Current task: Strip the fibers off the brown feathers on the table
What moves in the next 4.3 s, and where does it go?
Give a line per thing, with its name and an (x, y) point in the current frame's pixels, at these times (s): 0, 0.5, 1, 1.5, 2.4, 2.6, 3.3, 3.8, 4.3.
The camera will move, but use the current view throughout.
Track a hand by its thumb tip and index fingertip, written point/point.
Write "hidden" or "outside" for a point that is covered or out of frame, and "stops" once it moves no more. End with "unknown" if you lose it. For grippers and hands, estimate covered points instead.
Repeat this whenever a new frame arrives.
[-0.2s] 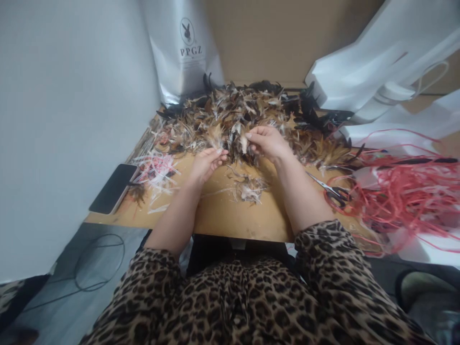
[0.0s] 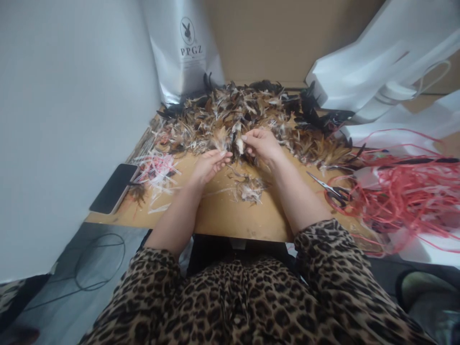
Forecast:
bunch of brown feathers: (221, 141) (224, 145) (226, 145) (225, 144) (228, 146) (228, 147) (219, 140) (220, 141) (223, 143)
single brown and white feather: (239, 144) (230, 149) hidden hidden hidden hidden hidden hidden hidden
left hand: (226, 153)/(226, 154) (231, 156)/(230, 156) (231, 156)/(230, 157) (229, 155)/(228, 156) (232, 159)/(232, 159) (232, 160)/(234, 158) (224, 152)/(225, 150) (225, 154)/(226, 152) (227, 155)/(227, 156)
right hand: (239, 136)/(244, 141) (230, 144)/(237, 147) (230, 150)/(234, 151) (228, 145)/(237, 150) (236, 136)/(242, 138) (237, 140)/(240, 140) (227, 147)/(231, 150) stops

